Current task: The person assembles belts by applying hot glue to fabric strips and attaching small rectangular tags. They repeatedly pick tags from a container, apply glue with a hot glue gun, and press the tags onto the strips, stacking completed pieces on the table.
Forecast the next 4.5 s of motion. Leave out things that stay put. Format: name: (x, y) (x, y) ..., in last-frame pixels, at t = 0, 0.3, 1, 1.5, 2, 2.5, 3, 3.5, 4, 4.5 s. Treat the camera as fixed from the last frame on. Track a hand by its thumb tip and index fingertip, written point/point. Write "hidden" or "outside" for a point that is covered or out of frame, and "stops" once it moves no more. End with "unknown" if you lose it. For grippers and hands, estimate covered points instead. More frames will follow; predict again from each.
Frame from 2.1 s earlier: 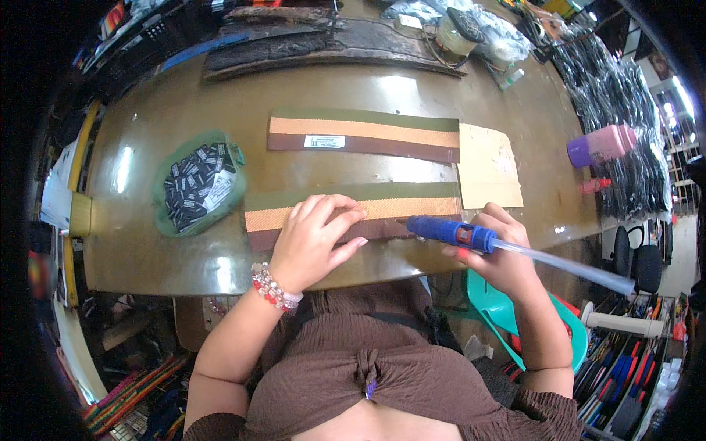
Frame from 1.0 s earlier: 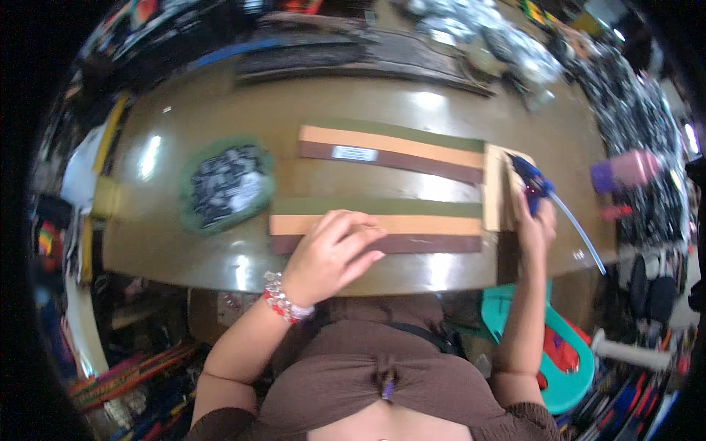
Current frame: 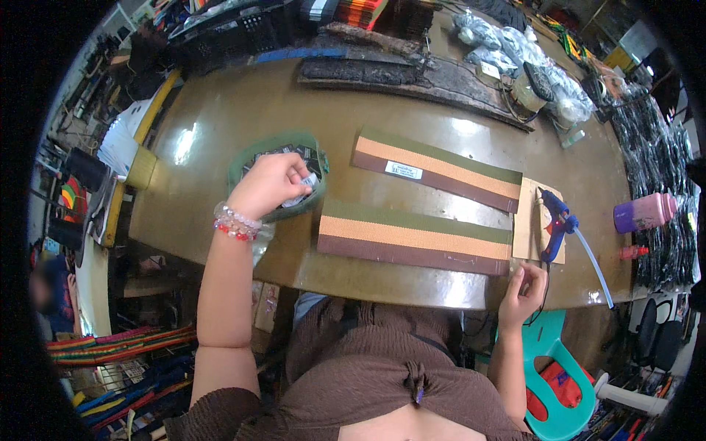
blue hot glue gun: (559, 218) (559, 218) (559, 218) (559, 218) (559, 218) (559, 218) (559, 218) (559, 218) (571, 192) (561, 227)
white printed label: (309, 181) (290, 151) (486, 249) (462, 262) stops
small black tag: hidden hidden hidden hidden hidden hidden (277, 168) (248, 165) (267, 172) (315, 183)
left hand: (303, 187)/(299, 178) (288, 155)/(289, 153) (459, 241)/(456, 243) (446, 255)/(432, 252) (443, 256)/(434, 247) (443, 251)/(439, 236) (277, 168)/(267, 165) (239, 164)/(245, 154) (258, 174)/(263, 163) (307, 184)/(310, 171)
right hand: (520, 269)/(522, 268) (524, 270)/(524, 269) (496, 251)/(499, 240) (473, 262)/(479, 253) (472, 267)/(475, 255) (476, 285)/(474, 264) (463, 282)/(459, 264) (536, 266)/(557, 265) (558, 195)/(569, 201) (553, 227)/(564, 229)

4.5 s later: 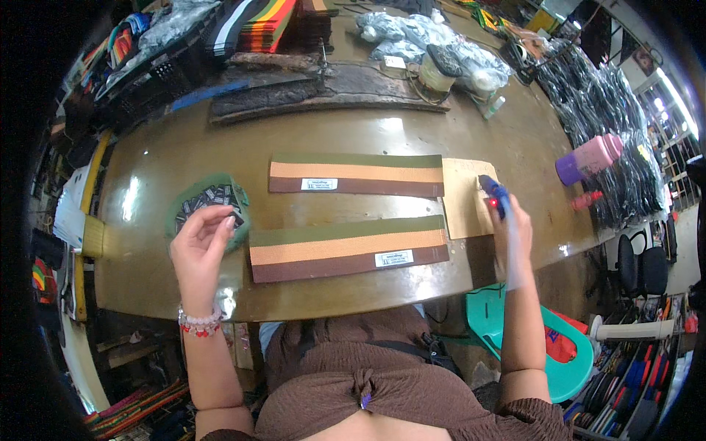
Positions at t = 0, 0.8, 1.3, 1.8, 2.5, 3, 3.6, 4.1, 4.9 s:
blue hot glue gun: (496, 196) (425, 278) (419, 275) (494, 186) (488, 190) stops
green, tan and brown striped strip: (350, 246) (350, 246) (350, 246) (350, 246) (350, 246) (350, 246) (349, 247) (349, 247) (365, 217)
white printed label: (394, 258) (394, 258) (394, 258) (394, 258) (394, 258) (394, 258) (394, 258) (394, 258) (378, 193)
small black tag: (236, 218) (349, 228) (351, 235) (354, 242) (381, 323) (372, 292) (373, 287) (373, 288) (357, 284)
left hand: (229, 221)/(230, 209) (335, 226)/(333, 207) (341, 233)/(336, 214) (339, 239)/(335, 215) (371, 314)/(378, 289) (300, 283)/(303, 262) (297, 283)/(298, 265) (298, 282)/(296, 268) (342, 300)/(350, 279)
right hand: (490, 199)/(502, 197) (411, 291)/(432, 273) (403, 286)/(428, 273) (485, 189)/(493, 189) (380, 327)/(376, 324) (373, 298)/(370, 298) (374, 292)/(370, 291) (374, 293)/(369, 291) (364, 289)/(356, 289)

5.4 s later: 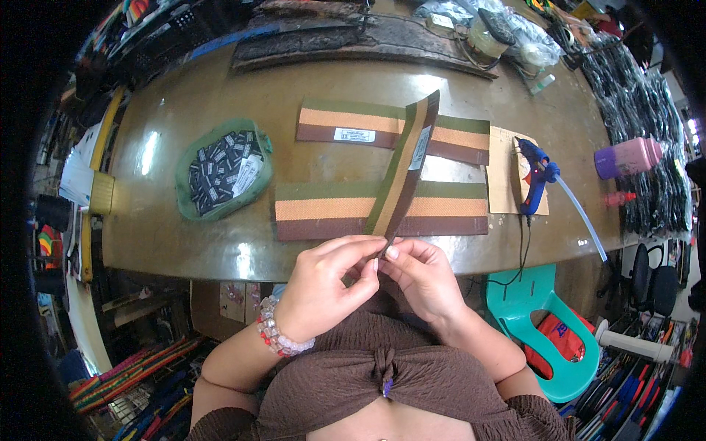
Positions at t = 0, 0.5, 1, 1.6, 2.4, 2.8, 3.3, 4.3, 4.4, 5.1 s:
blue hot glue gun: (538, 169) (538, 169) (538, 169) (542, 159) (377, 230) (364, 245) (544, 163) stops
green, tan and brown striped strip: (402, 175) (412, 174) (384, 137) (398, 124) stops
white printed label: (420, 148) (428, 161) (460, 144) (442, 144) stops
white printed label: hidden hidden hidden hidden hidden hidden hidden hidden (252, 164) (216, 154)
left hand: (372, 266)/(381, 242) (374, 259)/(365, 253) (288, 177)/(313, 146) (327, 194)/(336, 176) (306, 185)/(319, 164) (308, 189)/(323, 170) (304, 192)/(322, 174) (260, 179)/(250, 174) (259, 175)/(252, 171) (222, 151)/(215, 149)
right hand: (392, 252)/(390, 256) (393, 251)/(396, 233) (483, 161)/(472, 133) (531, 170)/(548, 162) (385, 251)/(413, 227) (385, 261)/(413, 237) (536, 163)/(535, 175) (498, 220)/(503, 230) (496, 221)/(502, 231) (491, 223)/(496, 224)

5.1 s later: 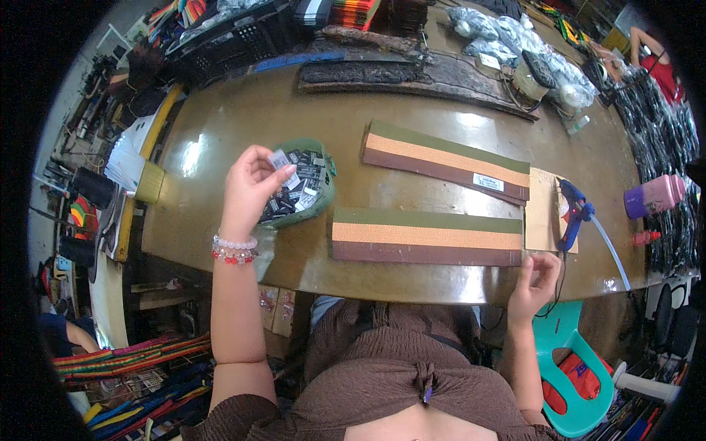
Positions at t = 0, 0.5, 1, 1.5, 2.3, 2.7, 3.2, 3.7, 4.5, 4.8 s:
blue hot glue gun: (576, 207) (576, 207) (576, 207) (576, 207) (576, 207) (576, 207) (586, 180) (509, 258) (585, 205) (575, 209)
white printed label: (284, 169) (421, 231) (391, 251) (388, 252) (394, 252) stops
small black tag: hidden hidden hidden hidden hidden (265, 169) (398, 209) (442, 206) (447, 214) (455, 237)
left hand: (288, 166)/(281, 163) (402, 232)/(397, 230) (374, 250)/(362, 248) (374, 249)/(361, 242) (281, 170)/(280, 164) (265, 171)/(262, 169) (388, 204)/(392, 199) (428, 203)/(435, 197) (434, 212)/(445, 207) (443, 236)/(456, 231)
right hand: (525, 258)/(530, 259) (427, 236)/(427, 235) (408, 252)/(419, 253) (409, 255)/(418, 250) (419, 274)/(408, 253) (518, 263)/(535, 253) (582, 186)/(591, 189) (490, 272)/(514, 259) (565, 210)/(571, 210) (565, 227)/(574, 230)

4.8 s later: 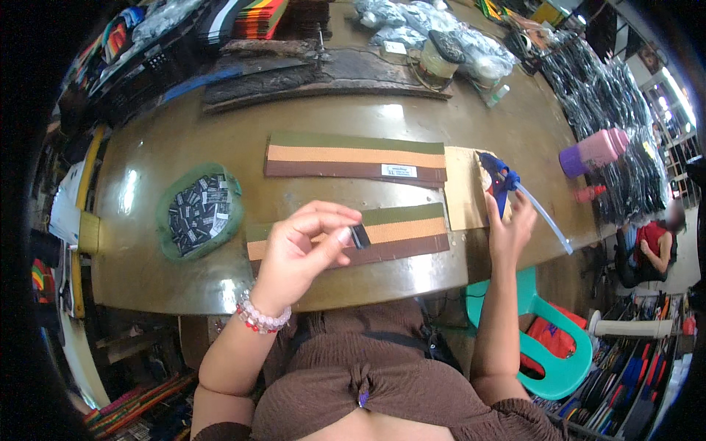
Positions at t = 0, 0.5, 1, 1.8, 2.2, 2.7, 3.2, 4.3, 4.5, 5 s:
blue hot glue gun: (502, 180) (501, 180) (501, 180) (501, 180) (501, 180) (501, 180) (501, 180) (556, 203) stops
green, tan and brown striped strip: (352, 235) (352, 235) (352, 235) (376, 243) (376, 245) (368, 237) (358, 157) stops
small black tag: (360, 236) (387, 320) (421, 278) (403, 253) (403, 252) hidden hidden hidden hidden hidden
left hand: (347, 238)/(361, 229) (374, 312)/(387, 309) (373, 274)/(379, 251) (386, 267)/(395, 250) (390, 267)/(393, 254) (357, 259)/(369, 236) (347, 209)/(340, 176) (492, 180)/(494, 175) (513, 190)/(514, 182) (510, 191)/(510, 194)
right hand: (494, 200)/(505, 201) (384, 328)/(380, 320) (413, 289)/(414, 288) (407, 260)/(402, 258) (403, 259)/(403, 261) (417, 240)/(418, 237) (489, 198)/(502, 195) (553, 211)/(539, 208) (550, 216)/(537, 211) (546, 216)/(531, 213)

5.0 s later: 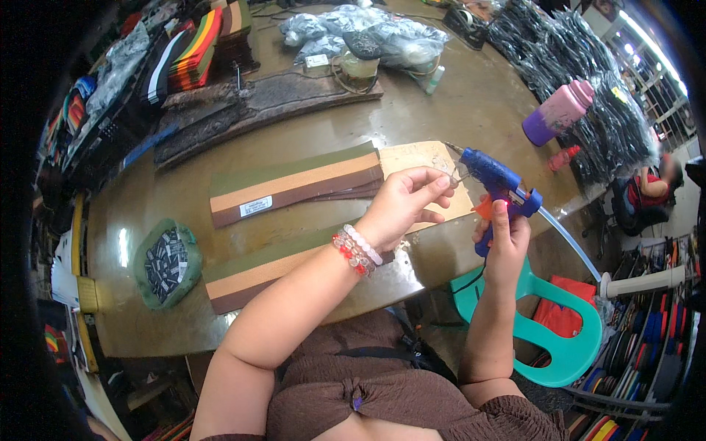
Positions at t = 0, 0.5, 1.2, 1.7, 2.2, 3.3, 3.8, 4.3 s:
blue hot glue gun: (504, 186) (499, 185) (495, 186) (471, 186) (503, 179) (457, 194) stops
left hand: (449, 181)/(452, 184) (446, 185)/(446, 187) (439, 179)/(436, 175) (410, 167)/(404, 165) (416, 169)/(418, 174) (64, 252)/(71, 224) (70, 306)/(74, 298) (349, 272)/(358, 267)
right hand: (498, 199)/(483, 199) (498, 200)/(483, 199) (495, 200)/(475, 200) (476, 201)/(466, 199) (501, 193)/(489, 190) (462, 242)/(471, 233) (456, 126)/(451, 115) (432, 287)/(431, 264)

